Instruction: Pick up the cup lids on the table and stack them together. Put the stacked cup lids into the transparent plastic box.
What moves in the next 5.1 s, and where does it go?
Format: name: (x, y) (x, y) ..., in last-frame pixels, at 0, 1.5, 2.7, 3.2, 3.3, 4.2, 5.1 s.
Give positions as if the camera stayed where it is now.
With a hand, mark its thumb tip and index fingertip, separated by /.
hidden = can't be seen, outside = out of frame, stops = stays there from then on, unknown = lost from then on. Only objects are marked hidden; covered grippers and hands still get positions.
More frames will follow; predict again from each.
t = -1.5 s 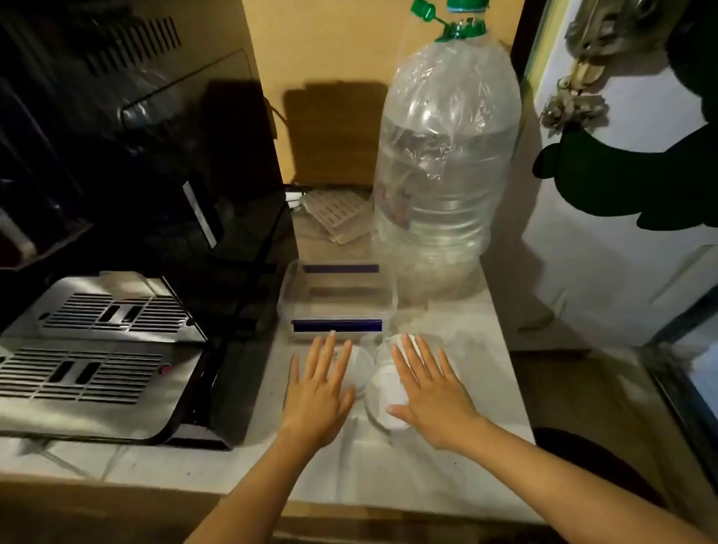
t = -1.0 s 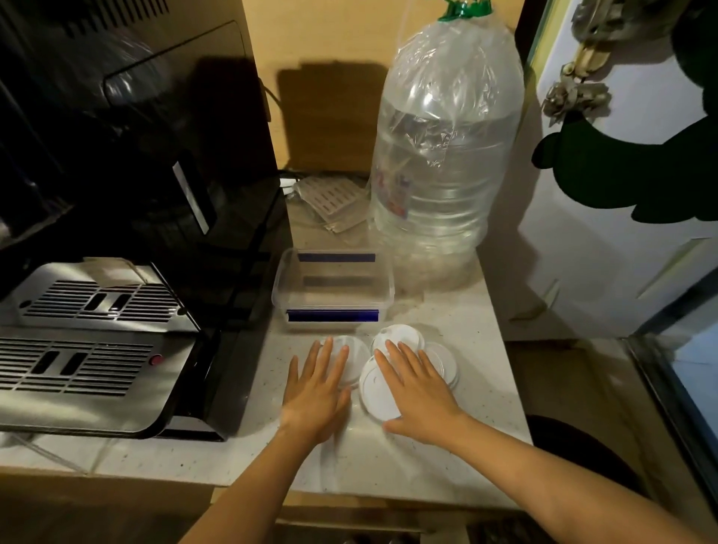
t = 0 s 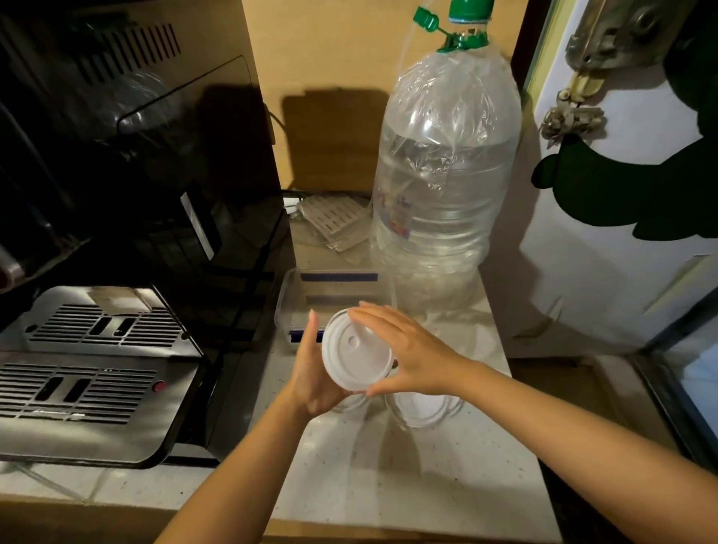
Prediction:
white plastic cup lid: (357, 350) (275, 367) (320, 323) (315, 331) (314, 333) (314, 348) (344, 306)
white plastic cup lid: (348, 397) (333, 379) (333, 325) (331, 337) (330, 339) (322, 354) hidden
white plastic cup lid: (404, 364) (404, 364) (404, 364) (404, 364) (404, 364) (392, 371) (366, 308)
left hand: (315, 306)/(381, 319) (262, 339)/(289, 339) (322, 313)/(349, 299) (323, 318)/(343, 311) (325, 322)/(342, 316) (316, 324)/(323, 321) (338, 288)/(373, 287)
right hand: (359, 389)/(344, 305) (325, 404)/(335, 355) (310, 332)/(339, 293) (303, 357)/(329, 303) (303, 360)/(329, 306) (379, 396)/(389, 345) (348, 321)/(367, 271)

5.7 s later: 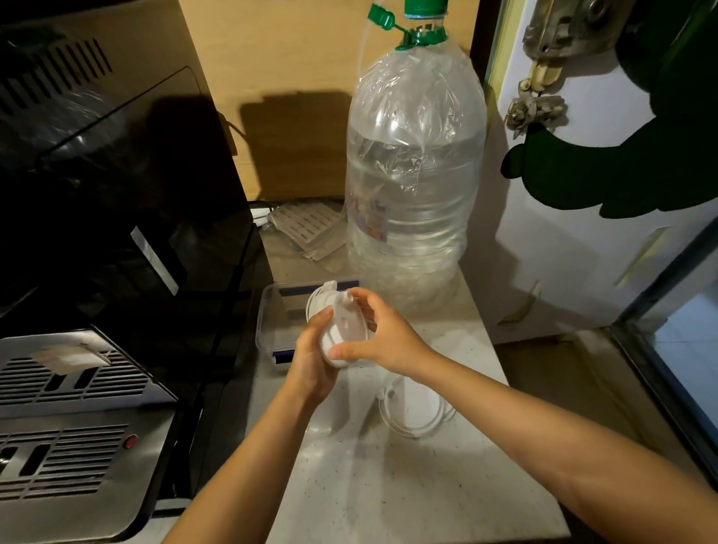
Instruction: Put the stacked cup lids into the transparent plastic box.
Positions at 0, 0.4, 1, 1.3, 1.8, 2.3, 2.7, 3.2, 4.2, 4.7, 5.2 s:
white plastic cup lid: (329, 321) (326, 325) (332, 332) (334, 335) (349, 326) (362, 326) (354, 327) (336, 330) (339, 318) (337, 314) hidden
white plastic cup lid: (346, 326) (341, 330) (345, 338) (349, 341) (367, 333) hidden hidden hidden hidden hidden hidden
white plastic cup lid: (411, 405) (411, 405) (402, 408) (401, 394) (408, 321) (386, 335) (377, 335) (355, 337) hidden hidden hidden
white plastic cup lid: (442, 400) (442, 400) (442, 400) (442, 400) (442, 400) (442, 400) (442, 400) (419, 399) (383, 320) (367, 317) (345, 293)
left hand: (341, 307)/(354, 300) (341, 320)/(352, 307) (341, 321)/(350, 313) (345, 326)/(352, 313) (364, 314)/(380, 308) (388, 317)/(400, 304) (375, 327)/(390, 308) (353, 326)/(352, 307) (369, 314)/(374, 297) (370, 310)/(363, 282) (334, 287)/(354, 268)
right hand: (324, 350)/(339, 291) (350, 362)/(357, 295) (411, 432)/(382, 374) (409, 420)/(388, 358) (391, 345)/(402, 287) (363, 342)/(379, 293) (368, 358)/(381, 295) (427, 420)/(397, 360) (369, 311)/(375, 288) (347, 307)/(359, 288) (345, 329)/(344, 269)

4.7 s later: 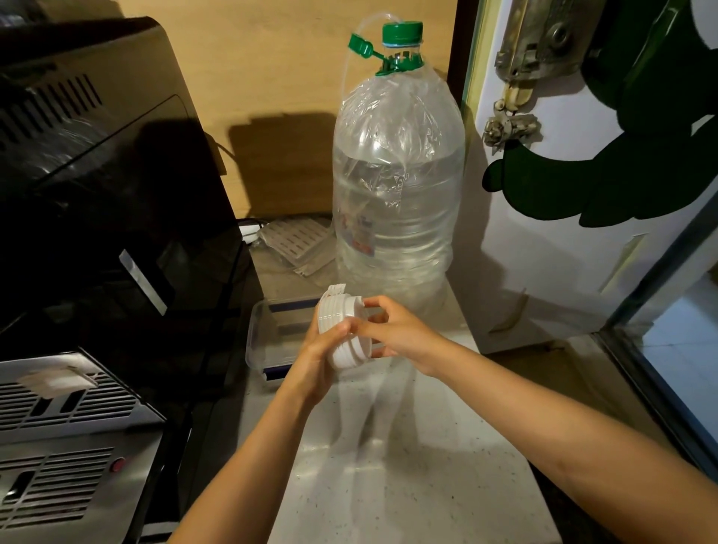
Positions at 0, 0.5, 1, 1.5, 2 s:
white plastic cup lid: (357, 331) (335, 309) (332, 277) (323, 292) (320, 317)
left hand: (361, 324)/(357, 296) (327, 301)/(348, 284) (318, 267)/(338, 262) (321, 313)/(300, 290) (328, 342)/(315, 311)
right hand: (341, 321)/(353, 302) (339, 343)/(338, 284) (333, 319)/(335, 263) (328, 325)/(331, 281) (332, 338)/(330, 314)

